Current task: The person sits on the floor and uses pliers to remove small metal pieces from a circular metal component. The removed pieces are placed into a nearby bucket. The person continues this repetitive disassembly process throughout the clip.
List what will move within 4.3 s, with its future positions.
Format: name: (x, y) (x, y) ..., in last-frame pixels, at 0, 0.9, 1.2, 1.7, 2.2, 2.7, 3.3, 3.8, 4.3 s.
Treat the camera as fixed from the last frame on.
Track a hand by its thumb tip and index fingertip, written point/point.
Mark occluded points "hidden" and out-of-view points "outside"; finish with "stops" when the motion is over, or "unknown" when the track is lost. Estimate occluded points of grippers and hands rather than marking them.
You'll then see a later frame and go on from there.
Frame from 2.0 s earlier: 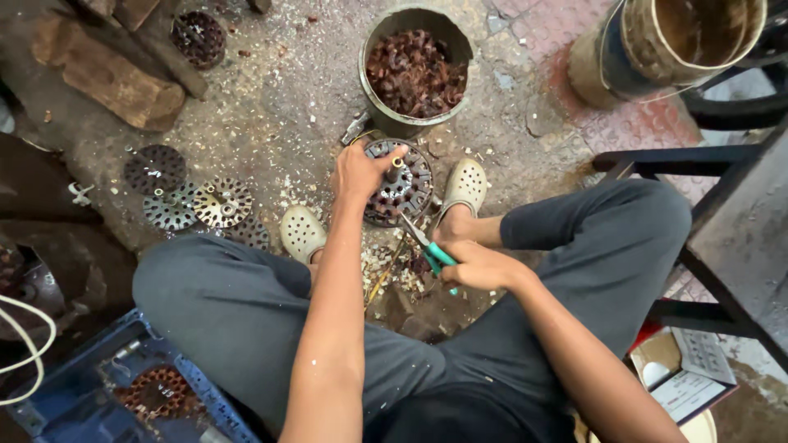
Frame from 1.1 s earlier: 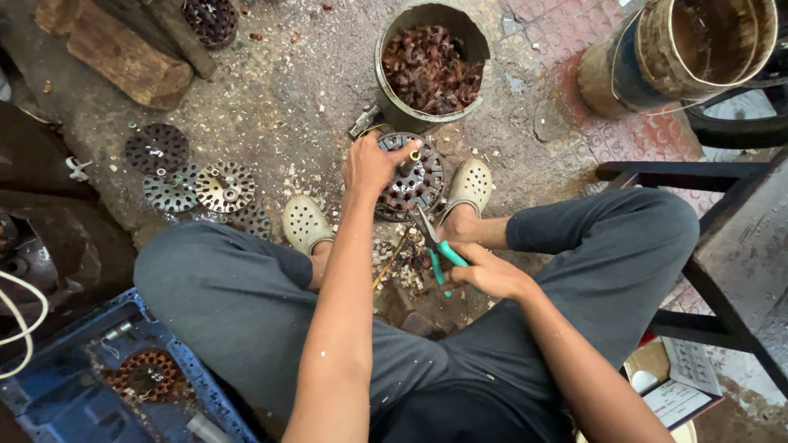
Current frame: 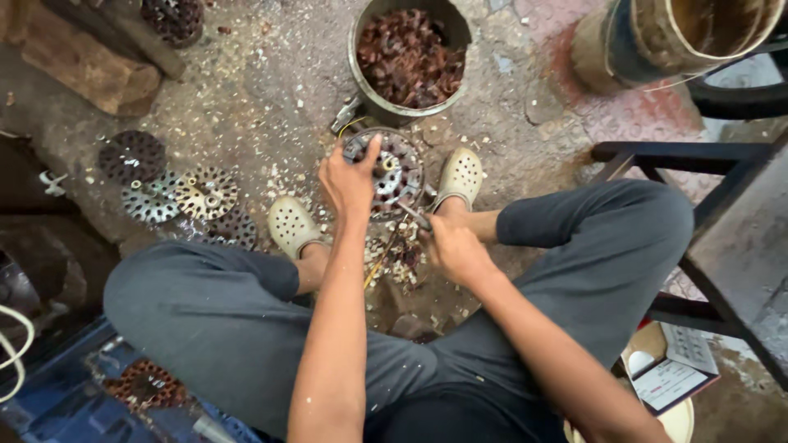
teal-handled needle-nose pliers: (422, 221) (425, 235) (426, 229) (424, 237) (440, 235) (445, 247) (442, 231) (434, 229) (445, 218)
right hand: (427, 233)/(428, 216) (417, 243)/(414, 258) (420, 247)/(441, 254) (420, 258)/(429, 239) (439, 249)/(434, 244) (453, 258)/(445, 265) (454, 241)/(439, 249) (444, 230)/(421, 247) (458, 232)/(433, 233)

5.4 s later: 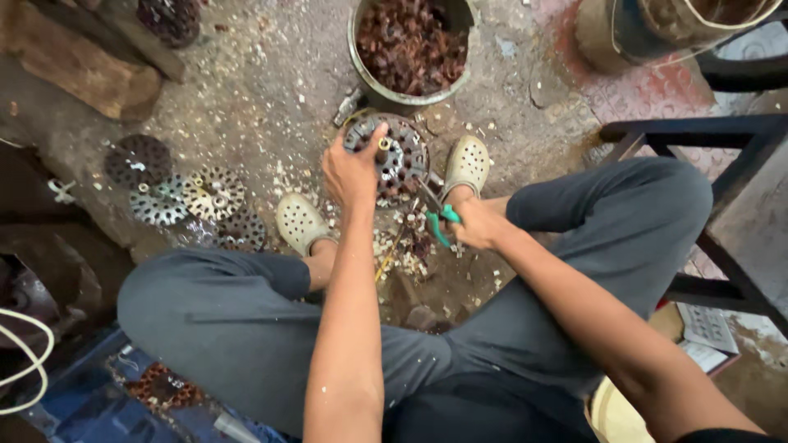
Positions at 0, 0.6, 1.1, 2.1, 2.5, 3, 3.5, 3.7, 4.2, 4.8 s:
teal-handled needle-nose pliers: (442, 213) (426, 219) (425, 214) (442, 214) (450, 177) (431, 229) (430, 214) (428, 210) (425, 214) (451, 203)
left hand: (388, 127)/(343, 126) (384, 129)/(340, 127) (381, 126)/(343, 128) (389, 135)/(342, 131) (382, 127)/(336, 128) (378, 130)/(341, 123) (376, 128)/(349, 121) (378, 129)/(348, 122) (381, 124)/(351, 123) (389, 172)/(377, 128)
right hand: (455, 226)/(455, 225) (444, 232)/(438, 231) (431, 238)/(406, 224) (443, 235)/(446, 240) (466, 179)/(470, 159) (443, 235)/(415, 219) (447, 192)/(423, 189) (429, 205)/(425, 215) (418, 238)/(418, 233) (444, 222)/(432, 223)

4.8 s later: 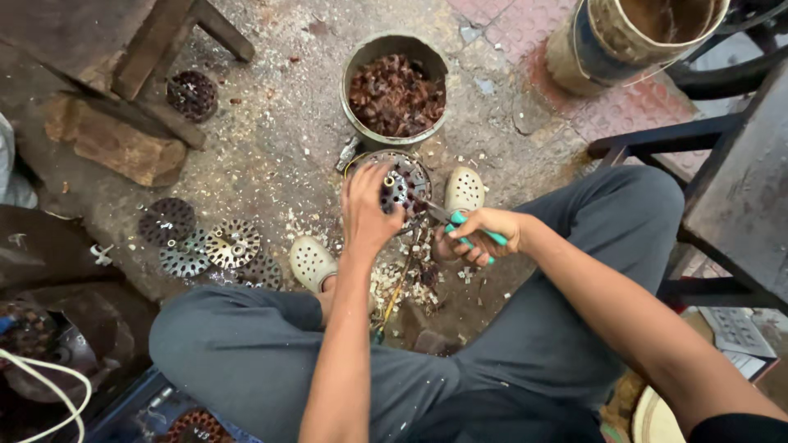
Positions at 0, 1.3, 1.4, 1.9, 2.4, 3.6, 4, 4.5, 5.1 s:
teal-handled needle-nose pliers: (454, 220) (465, 223) (467, 232) (462, 237) (461, 242) (469, 225) (460, 244) (466, 231) (469, 214)
round slotted motor stator with shaft: (388, 191) (410, 204) (409, 206) (410, 202) (407, 207) (405, 204) stops
left hand: (394, 199)/(378, 162) (428, 187)/(427, 164) (428, 185)/(427, 161) (422, 186)/(423, 161) (416, 191)/(417, 166) (414, 184)/(414, 163) stops
right hand: (450, 238)/(439, 241) (478, 228)/(478, 211) (483, 231)/(478, 212) (475, 252)/(478, 219) (483, 265)/(470, 228) (473, 249)/(472, 228) (460, 246)/(463, 256) (465, 252)/(469, 235) (469, 227)/(483, 203)

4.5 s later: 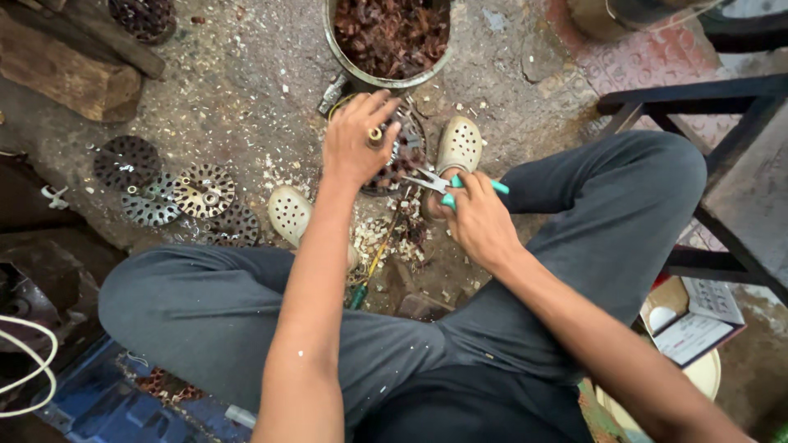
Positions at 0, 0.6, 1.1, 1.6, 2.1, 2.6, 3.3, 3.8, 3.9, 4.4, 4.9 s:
teal-handled needle-nose pliers: (449, 188) (455, 170) (459, 173) (449, 221) (443, 200) (447, 185) (441, 186) (446, 211) (451, 213) (532, 74) (457, 133)
left hand: (395, 126)/(394, 100) (395, 129)/(392, 100) (394, 128)/(366, 98) (390, 125)/(366, 98) (389, 120)/(365, 97) (389, 120)/(364, 98) (390, 120)/(364, 99) (392, 123)/(367, 101) (392, 124)/(368, 101) (392, 123)/(367, 98) (388, 115)/(364, 91)
right hand: (447, 211)/(452, 193) (453, 184)/(471, 158) (466, 185)/(484, 177) (435, 215)/(454, 240) (442, 220)/(433, 208) (449, 197)/(456, 188) (432, 199)/(447, 183) (446, 193)/(436, 214) (447, 210)/(437, 223) (498, 105)/(500, 73) (453, 152)/(452, 136)

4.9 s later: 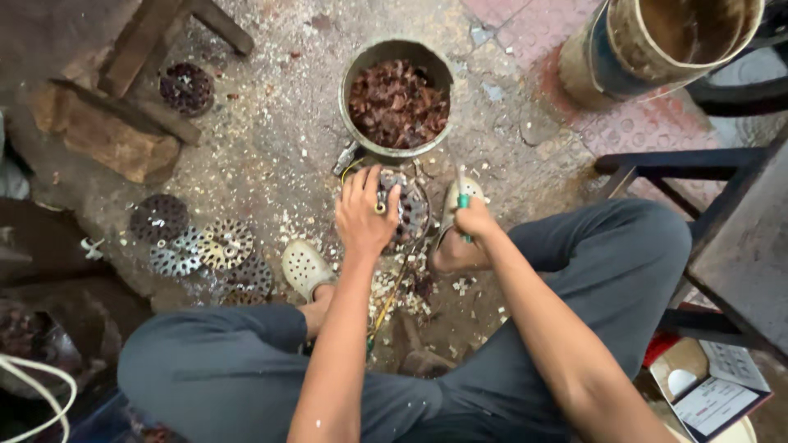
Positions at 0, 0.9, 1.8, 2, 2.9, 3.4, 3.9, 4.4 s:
teal-handled needle-nose pliers: (463, 198) (435, 262) (423, 271) (435, 270) (450, 260) (441, 266) (477, 269) (455, 127)
small clump of copper winding: hidden hidden hidden hidden (403, 239) (406, 236) (446, 229) (427, 66)
right hand: (459, 216)/(458, 200) (438, 277)/(435, 260) (420, 280)/(410, 285) (454, 279)/(424, 278) (467, 292)/(456, 262) (461, 279)/(429, 284) (475, 296)/(468, 276) (455, 158)/(461, 145)

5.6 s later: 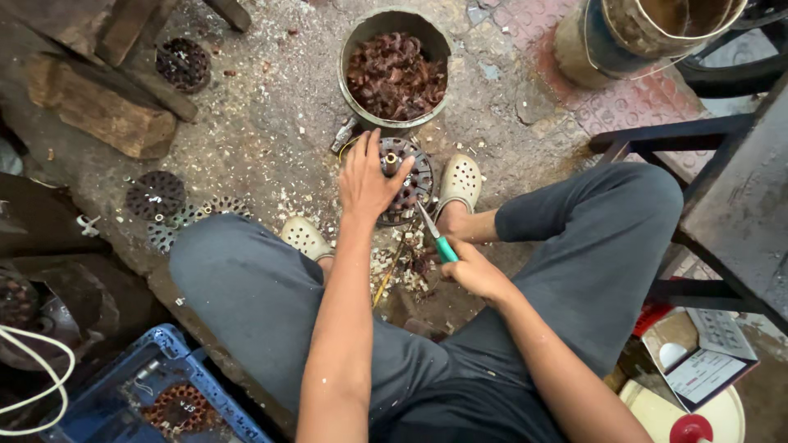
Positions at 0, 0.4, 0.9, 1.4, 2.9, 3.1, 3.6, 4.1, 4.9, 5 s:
teal-handled needle-nose pliers: (441, 241) (444, 238) (439, 235) (439, 234) (438, 231) (447, 230) (438, 242) (452, 226) (453, 238) (446, 241)
right hand: (446, 273)/(435, 253) (445, 258)/(445, 250) (440, 247)/(446, 244) (430, 246)/(445, 258) (437, 255)/(452, 229) (449, 246)/(461, 229) (436, 262)/(427, 265) (465, 251)/(465, 230) (445, 257)/(441, 248) (444, 265)/(448, 249)

